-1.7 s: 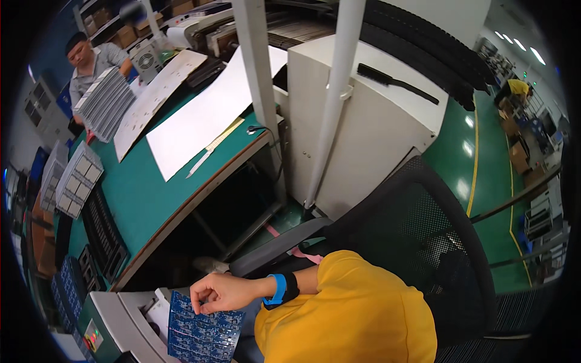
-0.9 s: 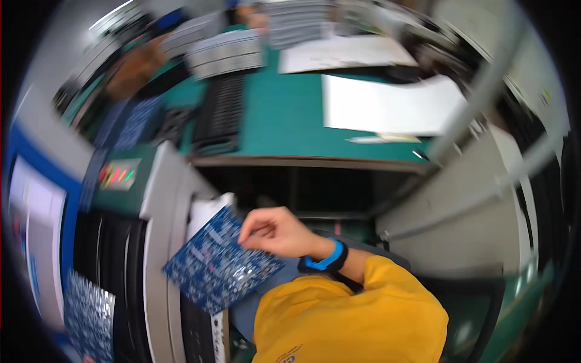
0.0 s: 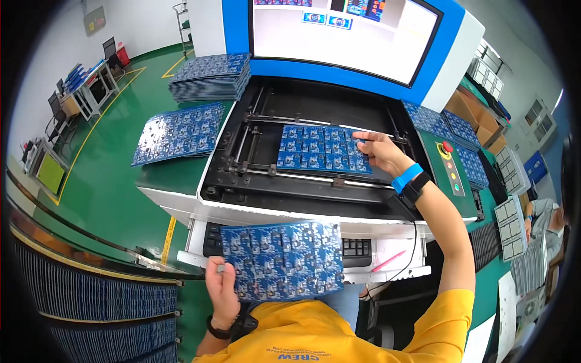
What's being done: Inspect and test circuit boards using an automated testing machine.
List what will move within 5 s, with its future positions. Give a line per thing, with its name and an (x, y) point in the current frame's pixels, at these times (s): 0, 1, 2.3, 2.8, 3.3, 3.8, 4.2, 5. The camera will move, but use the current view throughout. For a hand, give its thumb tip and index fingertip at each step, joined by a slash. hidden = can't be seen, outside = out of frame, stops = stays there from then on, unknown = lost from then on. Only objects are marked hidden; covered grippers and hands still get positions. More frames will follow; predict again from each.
blue circuit board panel: (324, 150) (280, 145) (271, 136) (271, 136) (271, 136) hidden hidden hidden
blue circuit board panel: (283, 261) (291, 263) (317, 271) (323, 274) (311, 272) (295, 271) (300, 274) (306, 283)
pink pen: (389, 261) (389, 261) (389, 261) (389, 261) (389, 261) (364, 264) (383, 285) (338, 297)
left hand: (227, 265)/(225, 263) (242, 264)/(241, 264) (267, 264)/(265, 265) (263, 271)/(259, 253) (256, 265)/(250, 251) (256, 256)/(267, 263) (264, 261)/(276, 266) (278, 280)/(290, 278)
right hand: (357, 143)/(353, 136) (315, 140)/(327, 134) (363, 282)/(365, 263) (348, 286)/(355, 270) (336, 286)/(344, 271) (375, 260)/(374, 253) (371, 276)/(376, 271) (331, 272)/(339, 279)

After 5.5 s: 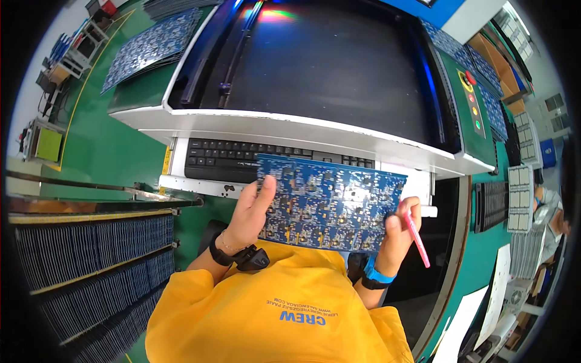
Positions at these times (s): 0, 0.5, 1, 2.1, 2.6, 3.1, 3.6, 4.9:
blue circuit board panel: (327, 204) (312, 162) (142, 39) (152, 47) stops
pink pen: (416, 236) (408, 232) (396, 182) hidden hidden hidden hidden hidden
left hand: (266, 179)/(289, 182) (266, 189)/(277, 188) (111, 64)/(125, 68) unknown
right hand: (395, 212)/(401, 214) (392, 197)/(399, 199) (402, 189)/(409, 181) (406, 187)/(408, 185) (406, 188)/(407, 185) (406, 188)/(408, 186) (405, 191)/(405, 189) (394, 187)/(393, 184)

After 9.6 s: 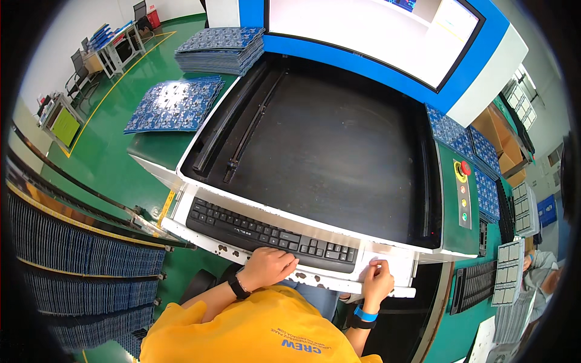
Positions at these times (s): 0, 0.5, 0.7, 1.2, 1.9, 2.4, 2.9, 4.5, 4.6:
blue circuit board panel: hidden hidden (325, 110) (325, 110) (325, 110) (308, 132) (324, 137) (268, 251) (268, 253)
blue circuit board panel: (488, 196) (488, 196) (488, 196) (488, 196) (481, 195) (518, 186) (466, 186) (280, 127) (280, 127)
right hand: (376, 266)/(374, 266) (376, 266)/(375, 266) (376, 266)/(374, 265) (450, 280)/(446, 276) (490, 206)/(492, 217) (531, 210)/(537, 203) (493, 209)/(488, 186) (315, 138)/(325, 118) (315, 137)/(325, 116)

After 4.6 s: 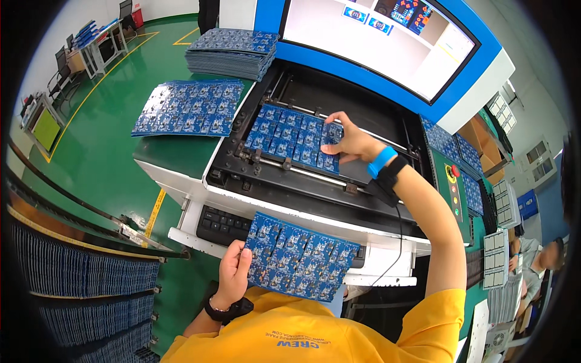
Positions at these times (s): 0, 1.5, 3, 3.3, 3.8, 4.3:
blue circuit board panel: (299, 259) (315, 258) (299, 270) (301, 272) (303, 274) (304, 275)
left hand: (248, 250)/(251, 255) (267, 252)/(269, 258) (217, 253)/(203, 243) (220, 255)/(212, 246) stops
right hand: (327, 148)/(334, 127) (379, 276)/(378, 257) (334, 284)/(335, 276) (335, 285)/(335, 277) stops

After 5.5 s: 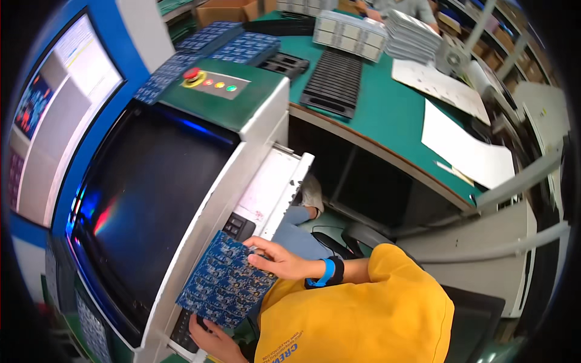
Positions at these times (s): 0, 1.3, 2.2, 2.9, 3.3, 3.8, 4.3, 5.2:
blue circuit board panel: (228, 280) (210, 294) (211, 287) (207, 287) (214, 290) (159, 297) (82, 325) (83, 317)
pink pen: hidden hidden (250, 241) (242, 246) (275, 222) (257, 242) (300, 202) (270, 202)
left hand: (209, 320)/(196, 317) (189, 323)/(192, 317) (201, 312)/(207, 303) (205, 312)/(211, 301) (193, 318)/(199, 304) (190, 332)/(193, 327) (96, 350)/(103, 349) (148, 346)/(146, 344)
right hand: (250, 257)/(240, 247) (269, 214)/(247, 198) (235, 235)/(232, 234) (212, 244)/(225, 244) (244, 238)/(256, 225) (223, 249)/(237, 238) (268, 201)/(273, 195) (284, 134)/(280, 128)

